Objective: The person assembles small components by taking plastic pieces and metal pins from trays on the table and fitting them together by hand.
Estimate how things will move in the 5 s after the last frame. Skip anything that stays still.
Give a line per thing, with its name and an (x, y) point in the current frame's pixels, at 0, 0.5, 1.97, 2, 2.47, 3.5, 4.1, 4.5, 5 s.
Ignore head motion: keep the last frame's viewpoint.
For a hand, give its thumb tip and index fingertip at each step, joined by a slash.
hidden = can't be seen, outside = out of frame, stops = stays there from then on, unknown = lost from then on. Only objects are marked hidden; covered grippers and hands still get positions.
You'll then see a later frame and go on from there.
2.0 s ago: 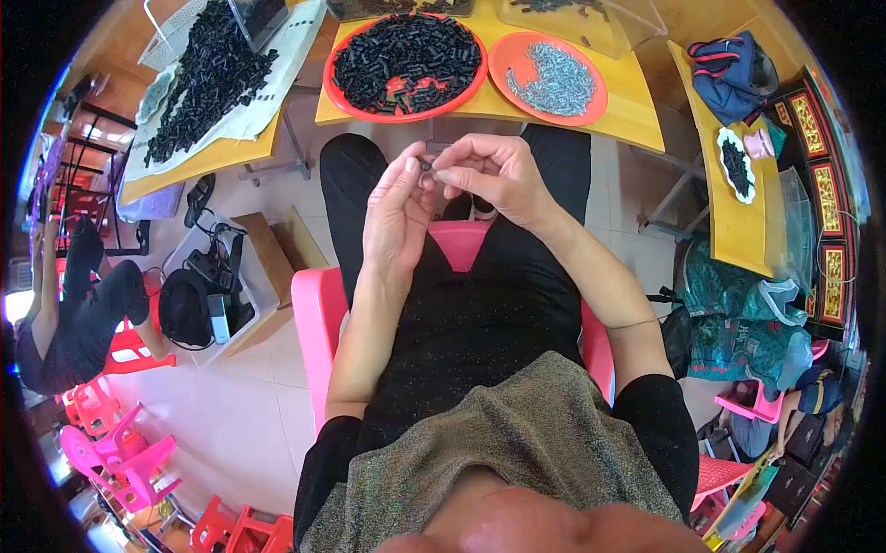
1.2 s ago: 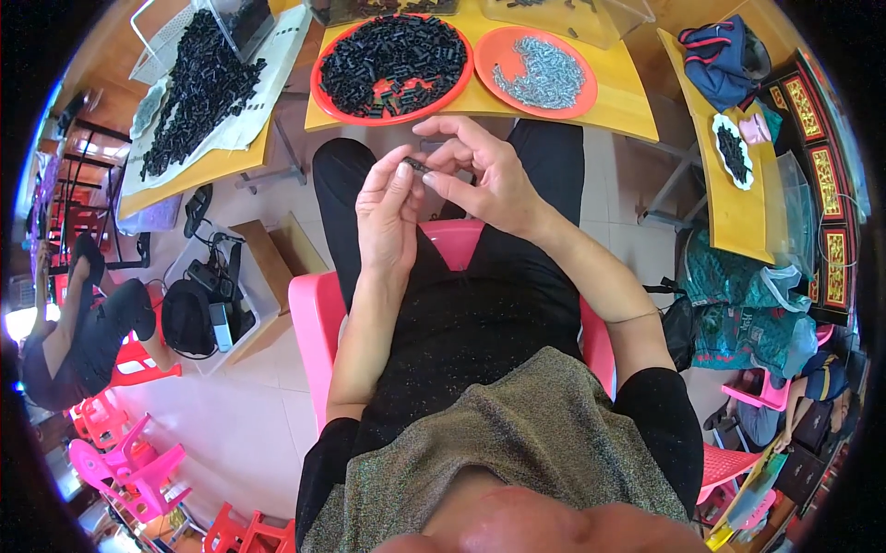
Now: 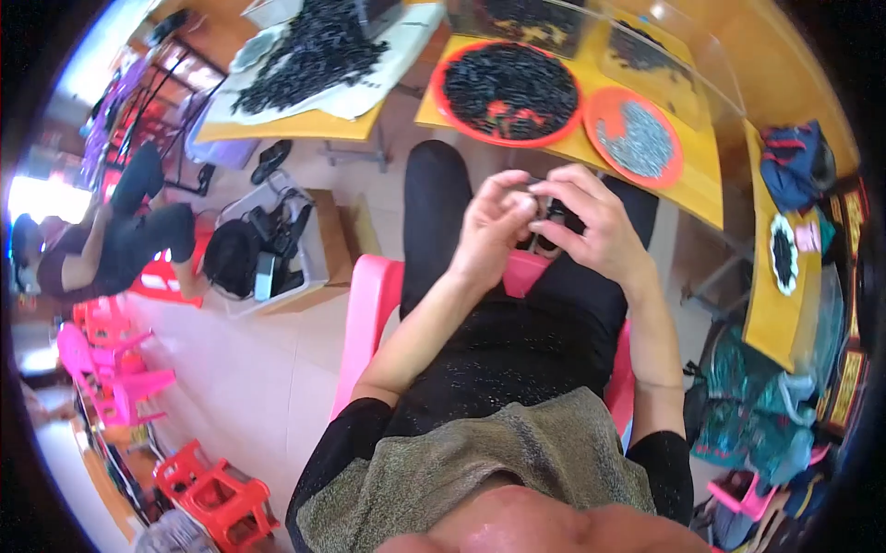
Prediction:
small black plastic piece: (530, 189) (551, 204) hidden hidden hidden (540, 216) (537, 225) (535, 220) (539, 228)
left hand: (529, 203)/(521, 175) (543, 202)/(556, 220) (577, 233)/(560, 228) (579, 235)/(555, 221) (593, 242)/(552, 221) (521, 204)/(536, 221) (519, 209)/(537, 225) (521, 212)/(538, 223) (527, 216)/(541, 228)
right hand: (540, 229)/(546, 192) (549, 229)/(551, 194) (554, 244)/(575, 227) (550, 247)/(571, 227) (537, 253)/(564, 228) (530, 230)/(559, 222) (532, 241)/(552, 225) stops

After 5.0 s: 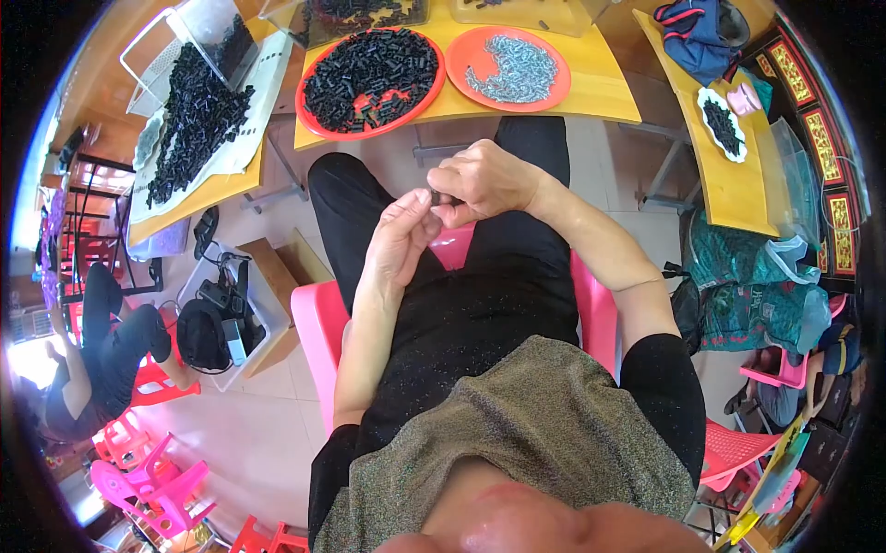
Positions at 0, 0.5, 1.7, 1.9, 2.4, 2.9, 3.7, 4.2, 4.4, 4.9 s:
small black plastic piece: (436, 198) outside hidden hidden hidden hidden hidden hidden hidden hidden
small silver metal pin: hidden hidden hidden hidden hidden hidden hidden hidden (476, 55) (430, 147)
left hand: (418, 191)/(438, 196) (416, 185)/(428, 179) (420, 185)/(428, 180) (415, 182)/(425, 176) (397, 92)/(388, 91) (396, 90)/(385, 85) (426, 171)/(429, 159) (409, 168)/(417, 148) (407, 166)/(414, 147) (421, 168)/(422, 152)
right hand: (440, 210)/(452, 188) outside (399, 93)/(395, 89) (390, 94)/(389, 91) (464, 37)/(467, 50) (502, 66)/(507, 67) (497, 58)/(496, 55) (486, 68)/(492, 63) (481, 51)/(489, 51) (445, 141)/(434, 126)

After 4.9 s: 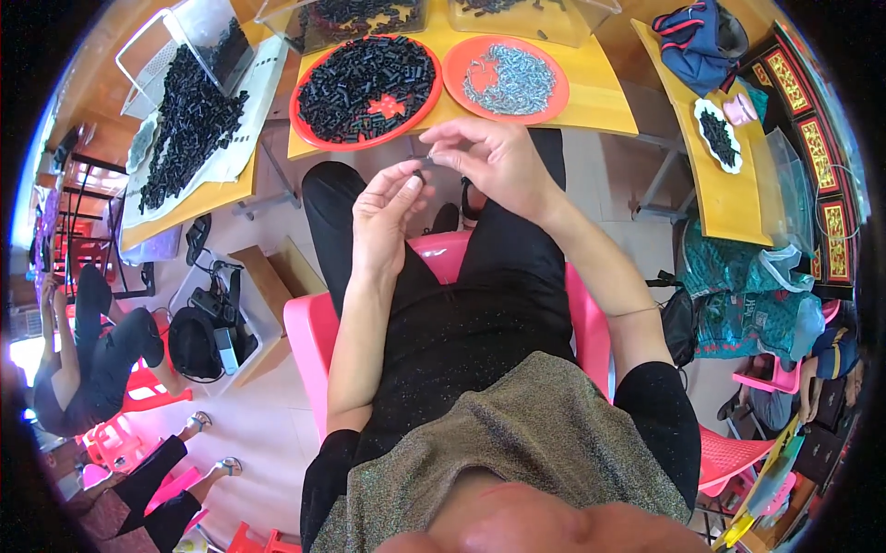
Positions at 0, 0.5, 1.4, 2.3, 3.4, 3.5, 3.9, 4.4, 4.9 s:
small black plastic piece: (418, 174) (431, 180) (457, 191) (426, 182) (411, 172) stops
small silver metal pin: (426, 160) hidden hidden (444, 172) (421, 178) (421, 177) hidden hidden hidden
left hand: (417, 181)/(418, 164) (426, 186)/(414, 165) (442, 184)/(455, 180) (410, 180)/(423, 173) (395, 174)/(403, 165) (395, 174)/(403, 165) (399, 177)/(402, 164) (402, 179)/(402, 161) (405, 182)/(402, 164)
right hand: (442, 154)/(431, 138) (455, 185)/(415, 159) (455, 175)/(418, 133) (453, 165)/(441, 157) (437, 185)/(431, 172) (437, 185)/(431, 173) (439, 183)/(434, 165) (433, 185)/(443, 157) (431, 188)/(443, 162)

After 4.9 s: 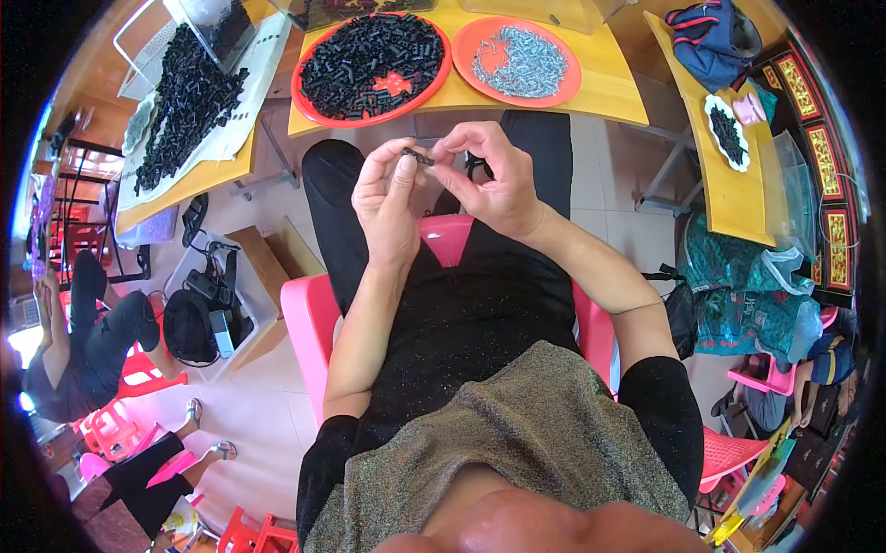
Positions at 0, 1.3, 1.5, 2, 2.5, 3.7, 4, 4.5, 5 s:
small black plastic piece: (417, 156) (440, 168) (439, 171) (440, 181) hidden hidden hidden hidden hidden
left hand: (411, 160)/(408, 142) (432, 172)/(450, 175) (435, 176)/(452, 182) (424, 169)/(452, 181) (406, 168)/(449, 188) (412, 161)/(422, 169) (387, 157)/(393, 143) (401, 161)/(407, 148) (390, 160)/(400, 147)
right hand: (438, 168)/(452, 140) (461, 188)/(461, 159) (457, 192)/(464, 161) (447, 198)/(465, 169) (428, 206)/(442, 186) (407, 72)/(410, 66) (398, 141)/(408, 132) (503, 48)/(503, 46) (488, 50)/(492, 48)

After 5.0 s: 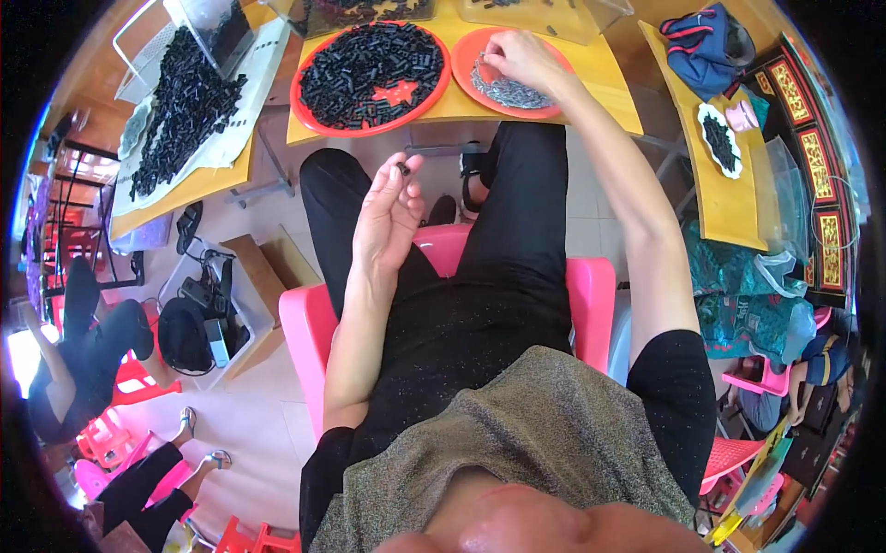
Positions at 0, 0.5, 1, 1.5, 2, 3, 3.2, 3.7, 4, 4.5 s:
right hand: (486, 60)/(490, 58) (420, 172)/(418, 159) (419, 167)/(427, 145) (378, 86)/(374, 79) (404, 57)/(397, 53) (392, 63)/(388, 60) (380, 76)/(387, 69) (378, 85)/(381, 76) (361, 80)/(367, 76) (364, 87)/(373, 94)

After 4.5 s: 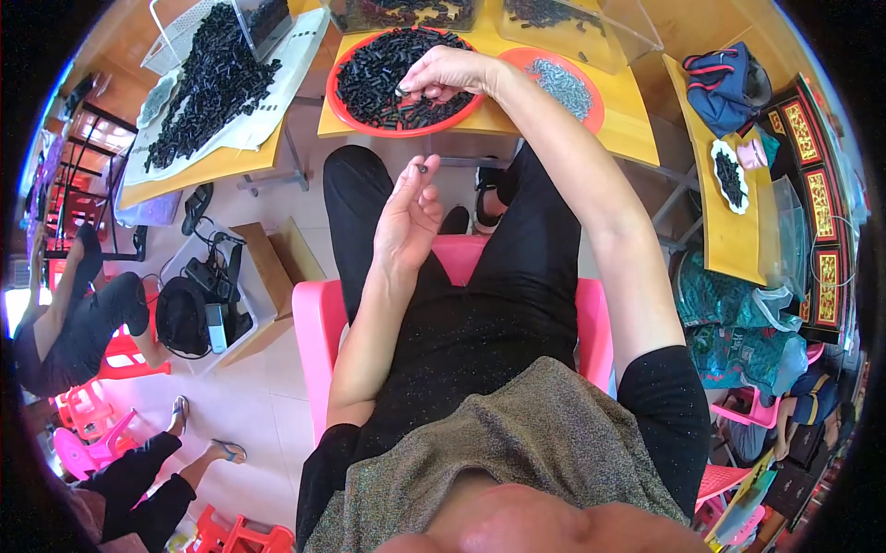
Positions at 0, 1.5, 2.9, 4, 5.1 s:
small black plastic piece: (422, 169) (418, 169) (440, 175) (441, 181) (445, 185)
small silver metal pin: (400, 93) hidden (454, 178) hidden hidden
left hand: (407, 171)/(416, 160) (405, 171)/(414, 160) (423, 175)/(431, 161) (429, 184)/(431, 166) (432, 184)/(437, 162)
right hand: (401, 89)/(408, 97) (437, 78)/(440, 76) (465, 182)/(460, 166) (458, 199)/(461, 191) (456, 203)/(459, 170)

